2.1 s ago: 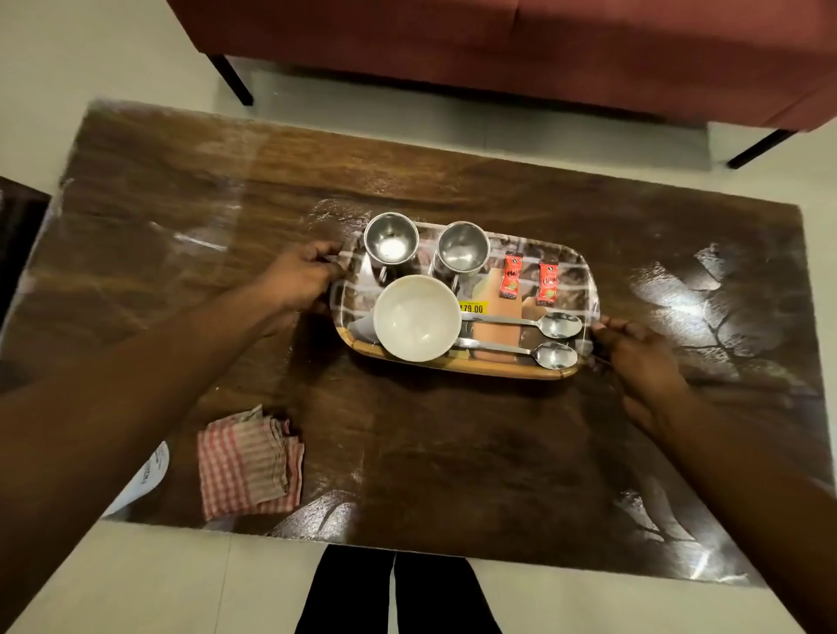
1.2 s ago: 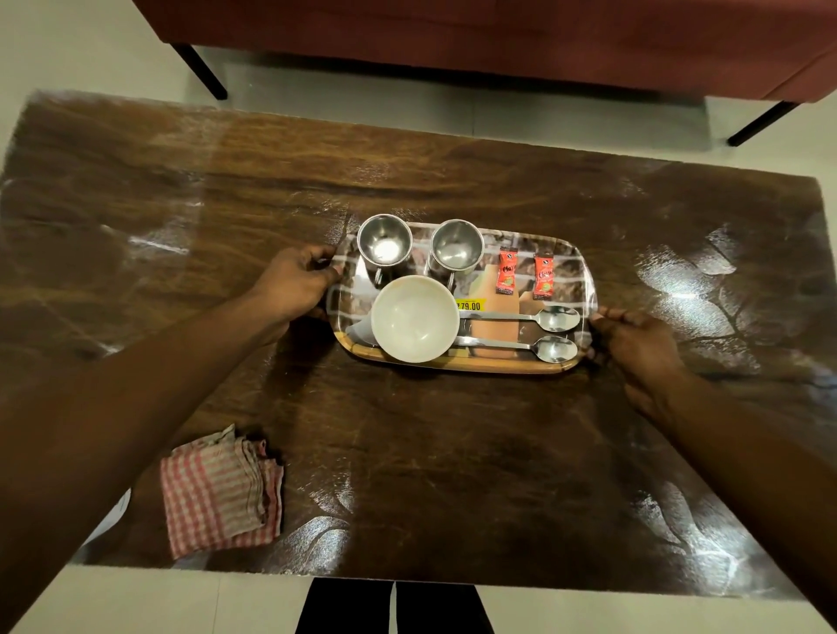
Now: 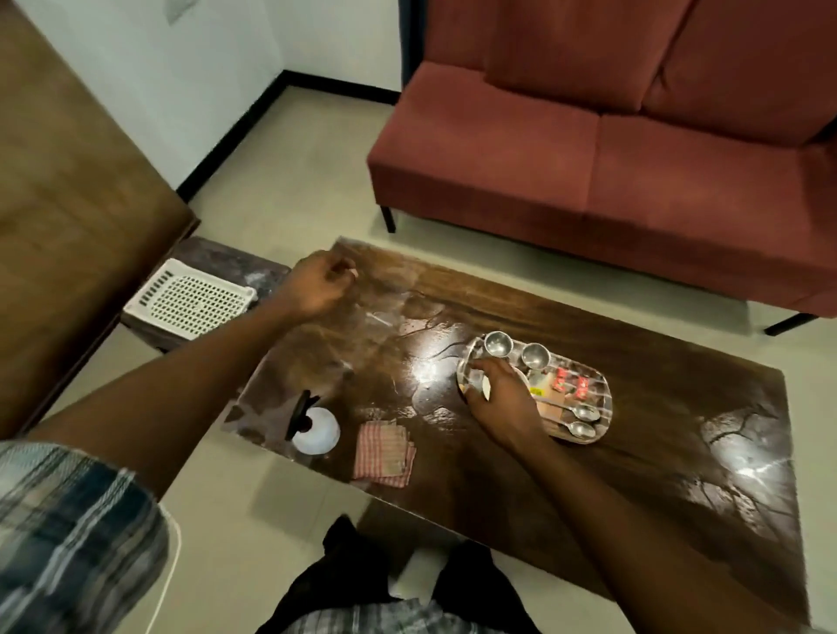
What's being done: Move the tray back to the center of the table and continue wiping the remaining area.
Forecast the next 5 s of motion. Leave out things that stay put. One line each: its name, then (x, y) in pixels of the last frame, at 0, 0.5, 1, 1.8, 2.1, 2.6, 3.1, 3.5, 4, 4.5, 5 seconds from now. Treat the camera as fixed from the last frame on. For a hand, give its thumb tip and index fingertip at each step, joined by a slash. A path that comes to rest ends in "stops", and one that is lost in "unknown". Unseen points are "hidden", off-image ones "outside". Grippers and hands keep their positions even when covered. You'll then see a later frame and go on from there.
white spray bottle with black trigger: (313, 427) (313, 427) (328, 439) (332, 343) (342, 342) (335, 348) (314, 338) (304, 334) (298, 333) (286, 341) (267, 378)
red checkered cloth: (385, 454) (385, 454) (380, 451) (421, 359) (418, 341) (435, 306) (381, 281) (344, 281) (333, 265) (347, 251) (404, 298)
left hand: (347, 271)/(351, 274) (260, 398)/(288, 357) (316, 441)/(332, 392) (350, 302)/(350, 307) (360, 293)/(356, 307) (362, 300)/(354, 310) (339, 283)/(337, 293) (320, 276)/(321, 290) (312, 274)/(315, 282) (302, 281)/(303, 292) (299, 320)/(299, 332)
right hand: (465, 393)/(464, 368) (359, 465)/(375, 425) (359, 477)/(377, 432) (408, 373)/(422, 352) (399, 355)/(409, 329) (419, 311)/(430, 290) (377, 294)/(369, 273) (346, 299)/(332, 279) (337, 272)/(328, 258) (343, 262)/(335, 248) (396, 316)/(394, 295)

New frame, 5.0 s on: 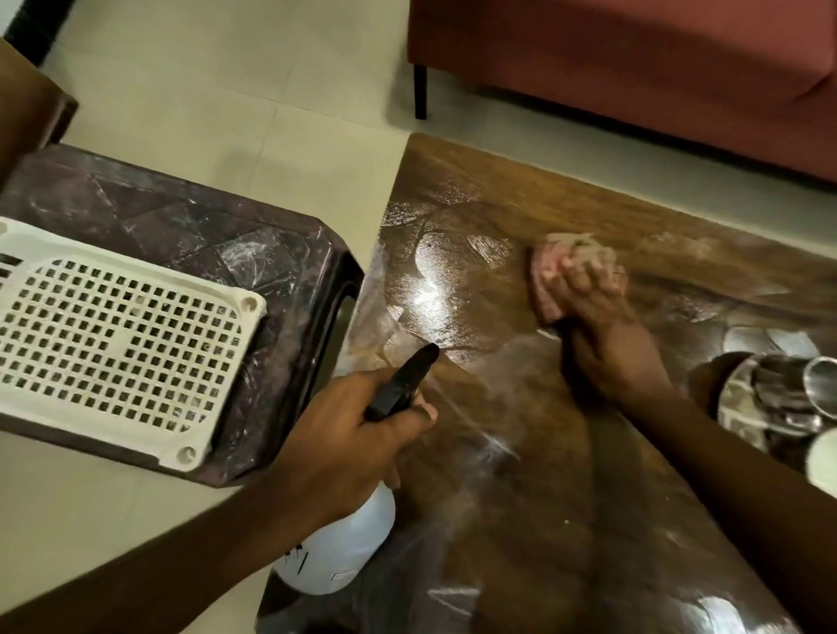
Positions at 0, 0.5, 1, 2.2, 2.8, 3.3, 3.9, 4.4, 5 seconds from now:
white spray bottle with black trigger: (345, 515) (363, 562) (312, 588) (230, 621) outside outside outside outside outside
red checkered cloth: (575, 275) (556, 375) (412, 411) (485, 402) (509, 544) outside outside (294, 579) (301, 618)
left hand: (436, 407)/(422, 421) (456, 450)/(440, 458) (382, 455)/(380, 471) (336, 505)/(329, 510) outside outside outside outside outside
right hand: (585, 323)/(574, 275) (570, 423)/(538, 383) (427, 438)/(385, 413) (512, 454)/(484, 404) (522, 605)/(506, 545) outside outside (303, 633)/(276, 588) outside

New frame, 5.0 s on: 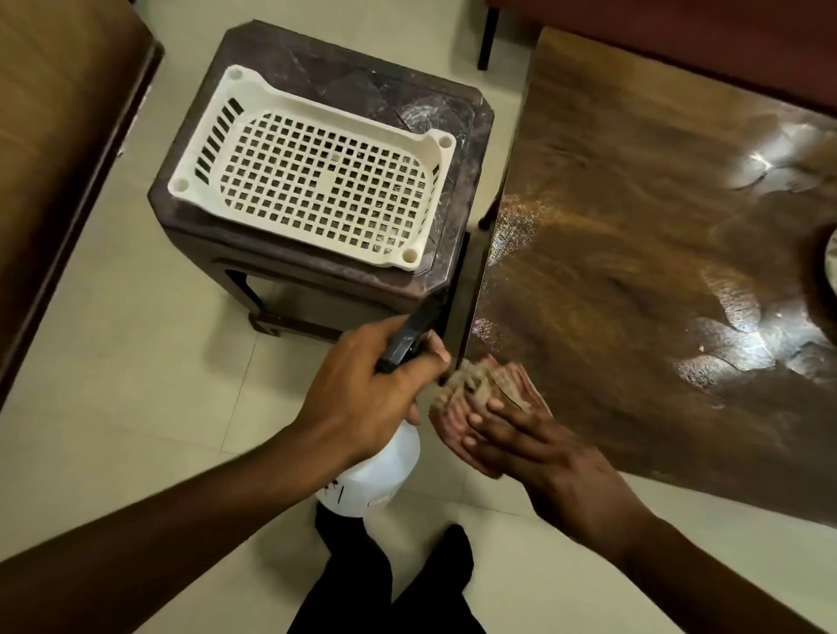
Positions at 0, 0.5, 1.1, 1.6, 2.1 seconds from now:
white spray bottle with black trigger: (374, 451) (343, 339) (180, 31) (225, 62) (222, 58)
red checkered cloth: (487, 410) (511, 396) (467, 263) (360, 168) (365, 169)
left hand: (439, 349)/(438, 357) (389, 228)/(399, 236) outside outside (251, 11)/outside
right hand: (538, 454)/(483, 432) (501, 450)/(487, 402) (507, 238)/(480, 221) (377, 159)/(364, 143) (379, 167)/(401, 135)

